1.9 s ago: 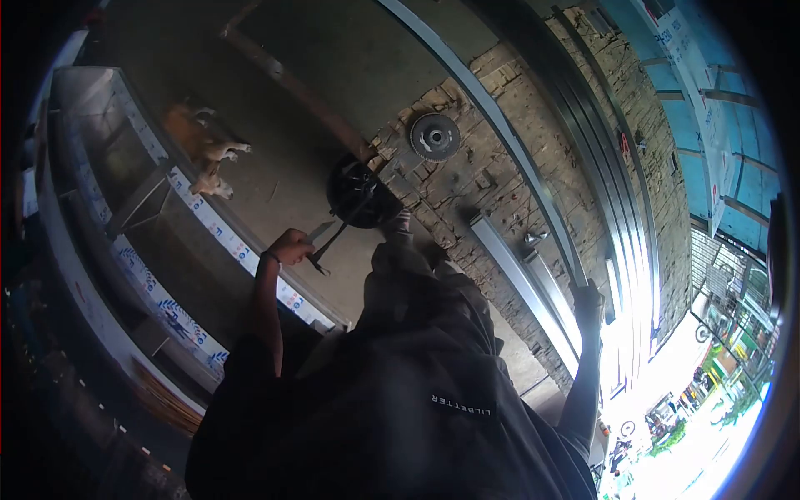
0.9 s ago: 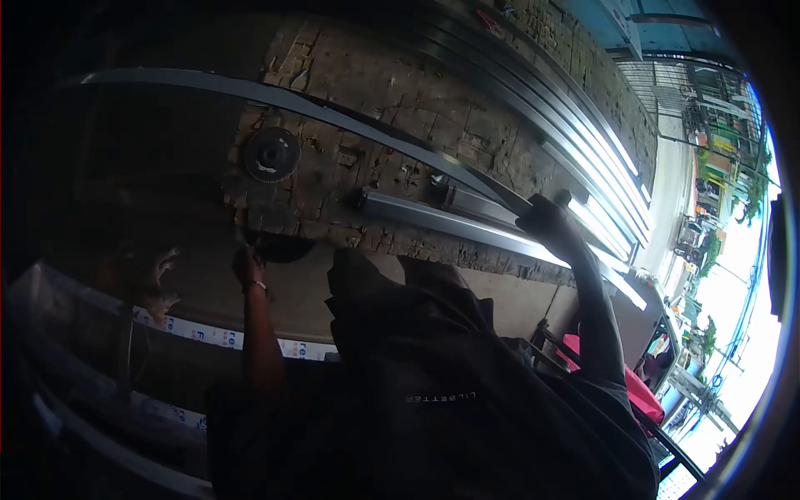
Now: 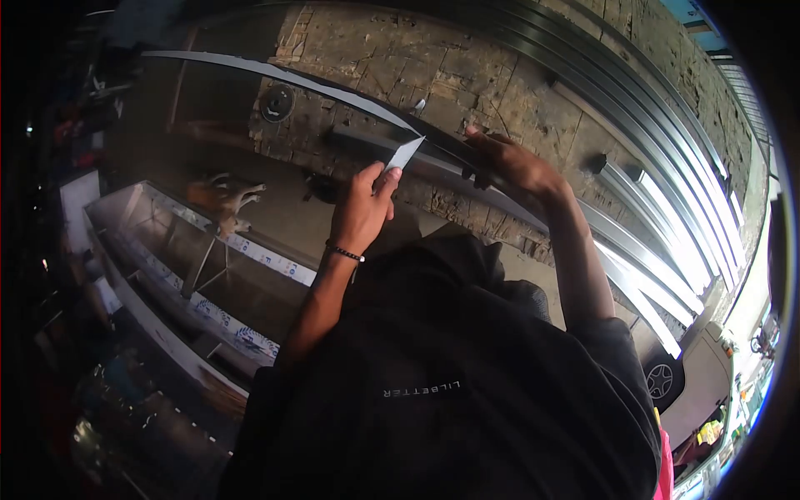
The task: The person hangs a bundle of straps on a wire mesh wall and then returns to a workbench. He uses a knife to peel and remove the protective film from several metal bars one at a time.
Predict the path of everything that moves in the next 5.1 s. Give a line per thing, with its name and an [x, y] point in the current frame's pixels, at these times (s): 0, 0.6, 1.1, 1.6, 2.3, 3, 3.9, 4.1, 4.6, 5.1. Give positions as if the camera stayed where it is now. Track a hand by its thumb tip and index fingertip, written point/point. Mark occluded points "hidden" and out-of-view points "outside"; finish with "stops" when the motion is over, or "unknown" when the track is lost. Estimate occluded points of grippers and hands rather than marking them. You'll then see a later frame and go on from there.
pointed steel knife blade: [398, 162] [404, 166] [405, 170] [413, 173] [411, 170] [420, 174] [450, 145] [453, 141] [443, 152] [392, 190]
short thin sliver of film: hidden hidden hidden hidden hidden hidden hidden hidden [460, 165] [428, 203]
left hand: [400, 168]/[391, 190] [403, 172]/[387, 191] [406, 179]/[393, 199] [412, 182]/[401, 198] [410, 179]/[399, 194] [423, 183]/[407, 197] [444, 156]/[436, 152] [445, 155]/[437, 151] [451, 169]/[443, 169] [408, 210]/[405, 208]
right hand: [471, 137]/[463, 154] [470, 151]/[464, 150] [467, 154]/[457, 155] [466, 153]/[459, 154] [467, 151]/[462, 155] [469, 148]/[462, 150] [475, 154]/[459, 150] stops

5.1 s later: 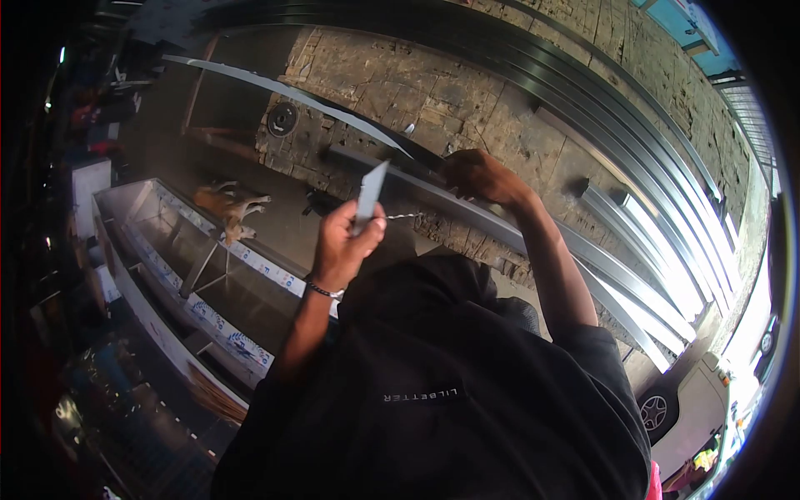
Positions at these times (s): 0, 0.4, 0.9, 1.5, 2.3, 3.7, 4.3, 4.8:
pointed steel knife blade: [368, 203] [278, 230] [295, 200] [306, 170] [389, 191] [379, 188] [367, 186] [373, 185]
long film-covered metal bar: [420, 155] [397, 136] [391, 130] [388, 139] [403, 160] stops
short thin sliver of film: [400, 216] [298, 227] [303, 195] hidden hidden hidden hidden hidden
left hand: [381, 222]/[379, 220] [292, 228]/[293, 232] [301, 198]/[303, 202] [300, 179]/[311, 194] [387, 192]/[368, 201] [375, 192]/[359, 205] [371, 191]/[353, 195] [374, 191]/[357, 197]
right hand: [452, 174]/[444, 170] [438, 161]/[449, 165] [436, 168]/[457, 177] [426, 161]/[446, 186] [426, 175]/[440, 190] stops

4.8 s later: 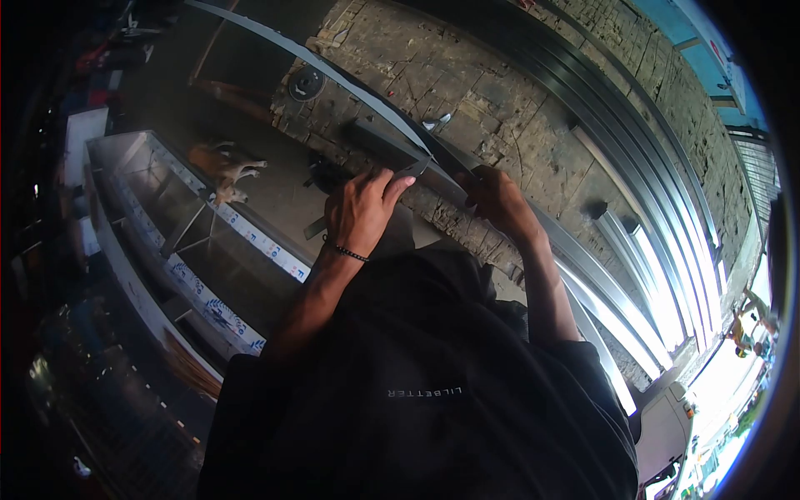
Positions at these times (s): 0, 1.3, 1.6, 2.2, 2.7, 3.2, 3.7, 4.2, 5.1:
pointed steel knife blade: [410, 171] [424, 189] [424, 186] [411, 171] [427, 146] [454, 161] [411, 131] [445, 156] [396, 121]
left hand: [411, 179]/[389, 180] [417, 191]/[395, 196] [417, 190]/[394, 195] [406, 176]/[386, 188] [431, 160]/[414, 150] [426, 170]/[429, 153] [398, 138]/[394, 133] [424, 158]/[423, 144] [389, 131]/[382, 126]

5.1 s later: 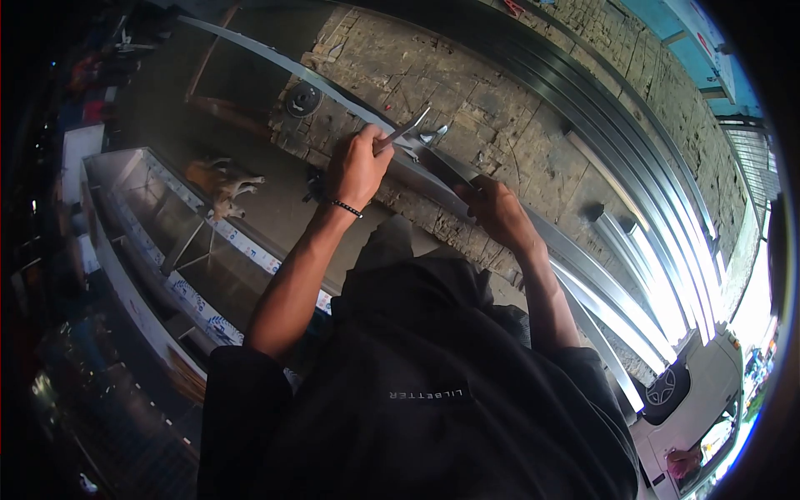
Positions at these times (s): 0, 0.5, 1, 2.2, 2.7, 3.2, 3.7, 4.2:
pointed steel knife blade: [395, 135] [429, 156] [393, 130] [311, 88] [225, 67] [147, 63] [91, 69] hidden
long film-covered metal bar: [430, 160] [430, 160] [429, 158] [413, 144] [384, 112] [379, 97] [381, 87] [383, 80]
long strip of protective film: [402, 146] [419, 160] [401, 143] [338, 102] [269, 75] [218, 58] [182, 50] [153, 56]
left hand: [388, 145]/[381, 140] [415, 165]/[410, 152] [390, 141]/[384, 135] [305, 98]/[297, 91] [220, 78]/[212, 73] [140, 74]/[135, 71] [89, 81]/[85, 77] unknown
right hand: [462, 187]/[469, 195] [461, 188]/[469, 194] [461, 187]/[471, 197] [462, 186]/[472, 195] [461, 185]/[475, 192] [472, 176]/[482, 185] [484, 168]/[495, 177] [492, 163]/[509, 175]

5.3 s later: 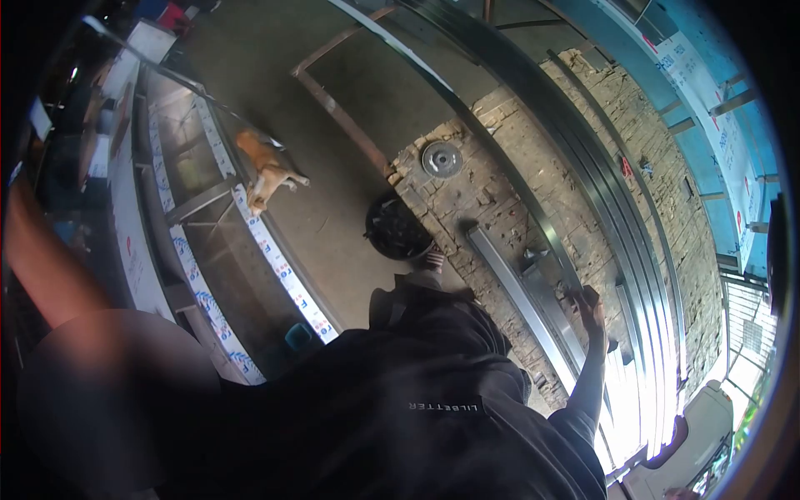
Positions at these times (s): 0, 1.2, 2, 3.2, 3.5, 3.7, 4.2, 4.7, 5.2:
pointed steel knife blade: hidden [204, 309] [279, 200] [354, 229] [362, 233] [337, 239] [541, 265] [539, 271] [544, 255]
long film-covered metal bar: [525, 194] [533, 205] [536, 203] [539, 230] [539, 232] [543, 236] [555, 249] [558, 253] [561, 256]
long strip of protective film: [188, 85] [308, 270] [337, 226] hidden hidden hidden hidden hidden hidden

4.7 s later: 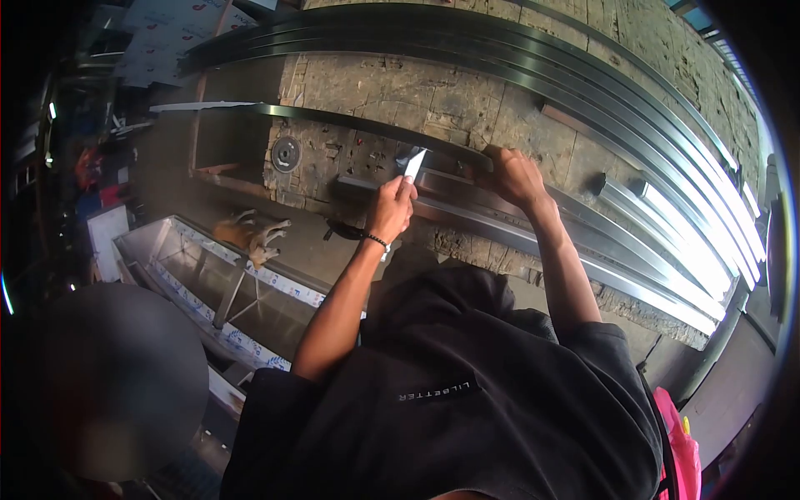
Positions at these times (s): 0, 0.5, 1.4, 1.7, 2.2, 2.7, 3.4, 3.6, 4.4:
pointed steel knife blade: [410, 172] [396, 156] [441, 159] [401, 184] [319, 247] [328, 244] [249, 232] [238, 176] [304, 116]
long film-covered metal bar: [416, 139] [419, 140] [418, 139] [419, 139] [403, 127] [340, 119] [322, 119] [329, 124] [355, 135]
left hand: [406, 174]/[410, 196] [409, 164]/[405, 170] [426, 168]/[425, 151] [395, 195]/[391, 189] [326, 243]/[328, 246] [328, 240]/[327, 243] [255, 231]/[261, 238] [247, 185]/[249, 188] [292, 129]/[288, 122]
right hand: [475, 172]/[484, 163] [472, 171]/[486, 161] [473, 171]/[485, 162] [474, 170]/[485, 161] [471, 171]/[487, 162] [354, 134]/[370, 109] [347, 137]/[360, 120] [361, 146]/[374, 130] [410, 171]/[419, 149]

